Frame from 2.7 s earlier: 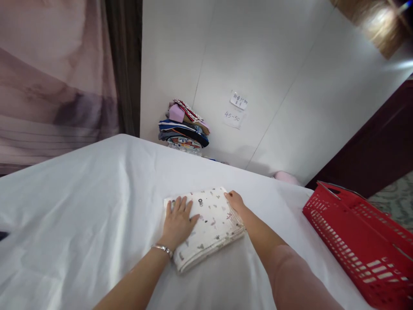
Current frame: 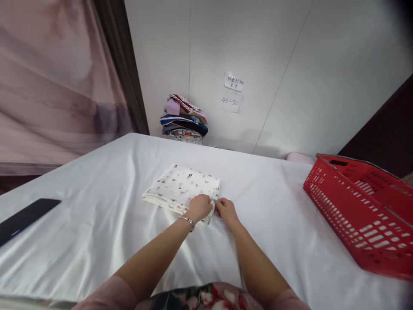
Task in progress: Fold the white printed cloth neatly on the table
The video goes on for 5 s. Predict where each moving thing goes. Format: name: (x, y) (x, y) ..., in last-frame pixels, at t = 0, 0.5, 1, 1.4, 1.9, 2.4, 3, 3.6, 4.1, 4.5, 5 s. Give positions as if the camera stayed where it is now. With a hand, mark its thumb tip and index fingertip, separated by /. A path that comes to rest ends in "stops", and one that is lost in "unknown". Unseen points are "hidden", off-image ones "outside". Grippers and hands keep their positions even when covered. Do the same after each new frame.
left hand: (208, 205)/(209, 206) (210, 202)/(209, 202) (213, 207)/(212, 206) (209, 206)/(210, 205) (211, 215)/(214, 210) (187, 223)/(193, 216) (145, 202)/(144, 194) (144, 200)/(149, 196) (151, 198)/(157, 195) (153, 198)/(158, 199) (150, 195)/(152, 197)
right hand: (216, 201)/(214, 206) (216, 202)/(214, 206) (217, 204)/(215, 208) (216, 203)/(215, 206) (216, 200)/(214, 200) (211, 208)/(208, 210) (202, 224)/(199, 218) (206, 224)/(200, 221) (202, 220)/(199, 218) stops

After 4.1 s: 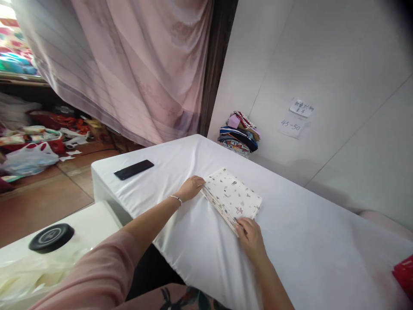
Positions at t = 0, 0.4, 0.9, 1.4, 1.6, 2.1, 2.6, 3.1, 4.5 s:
left hand: (203, 186)/(207, 185) (204, 186)/(206, 188) (202, 182)/(203, 185) (198, 182)/(202, 182) (196, 183)/(201, 183) (198, 182)/(202, 181) (199, 182)/(201, 181) (197, 184)/(200, 183) (210, 196)/(216, 193)

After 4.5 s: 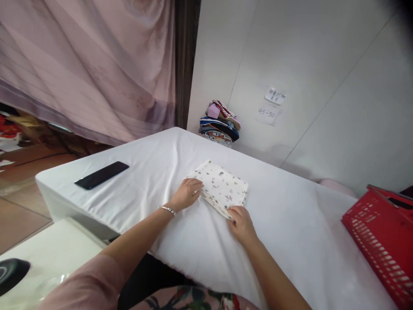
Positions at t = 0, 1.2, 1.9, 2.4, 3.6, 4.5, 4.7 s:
white printed cloth: (217, 186) (214, 184) (214, 183) (213, 186) (225, 190) (221, 186) (223, 187)
left hand: (199, 191)/(205, 187) (203, 192)/(205, 194) (204, 192)/(205, 195) (204, 192)/(205, 195) (202, 191)/(196, 196) stops
right hand: (232, 219)/(225, 212) (220, 206)/(218, 207) (210, 207)/(210, 194) (221, 190)/(226, 182) (253, 196)/(254, 184) unknown

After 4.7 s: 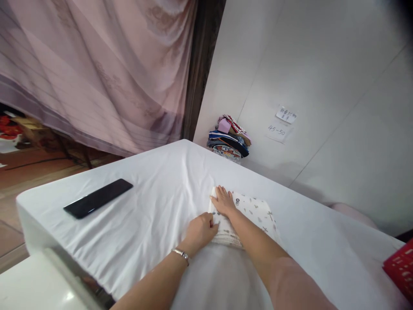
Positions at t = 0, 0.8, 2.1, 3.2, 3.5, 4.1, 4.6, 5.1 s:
left hand: (213, 225)/(211, 229) (213, 225)/(209, 228) (214, 225)/(210, 228) (225, 234)/(225, 229) (227, 233)/(228, 234) (227, 233)/(226, 234) (234, 241)/(236, 235) (232, 243)/(234, 234)
right hand: (211, 196)/(216, 187) (233, 201)/(237, 193) (268, 231)/(268, 233) (262, 243)/(255, 235) (260, 241)/(253, 235) (262, 244)/(256, 241) (262, 248)/(255, 240) (284, 237)/(283, 230)

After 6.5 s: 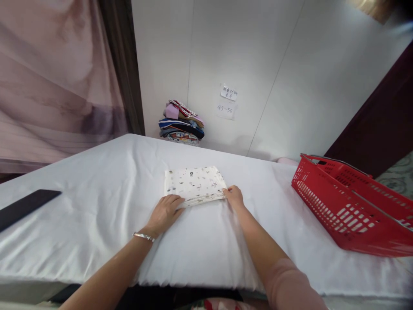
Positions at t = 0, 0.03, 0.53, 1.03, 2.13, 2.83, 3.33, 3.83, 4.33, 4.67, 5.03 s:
white printed cloth: (195, 185) (195, 185) (195, 185) (195, 188) (188, 194) (192, 190) (188, 189) stops
left hand: (182, 208)/(185, 201) (182, 208)/(185, 201) (181, 206)/(182, 203) (168, 198)/(165, 193) (158, 186)/(154, 186) (175, 166)/(174, 162) (162, 196)/(163, 197) (164, 217)/(162, 214) (166, 218)/(162, 216) (166, 217)/(162, 216) (166, 217)/(162, 221)

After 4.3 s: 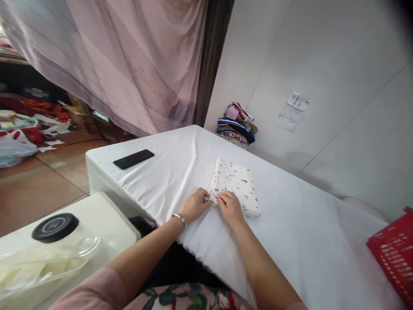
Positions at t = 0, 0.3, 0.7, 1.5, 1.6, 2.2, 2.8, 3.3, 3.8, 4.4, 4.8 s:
left hand: (211, 202)/(209, 199) (211, 202)/(209, 199) (211, 201)/(207, 203) (211, 202)/(209, 203) (212, 202)/(209, 203) (211, 200)/(210, 203) (207, 195)/(206, 195) (213, 194)/(211, 192) (212, 198)/(212, 197) (208, 195)/(209, 201) (212, 196)/(210, 201)

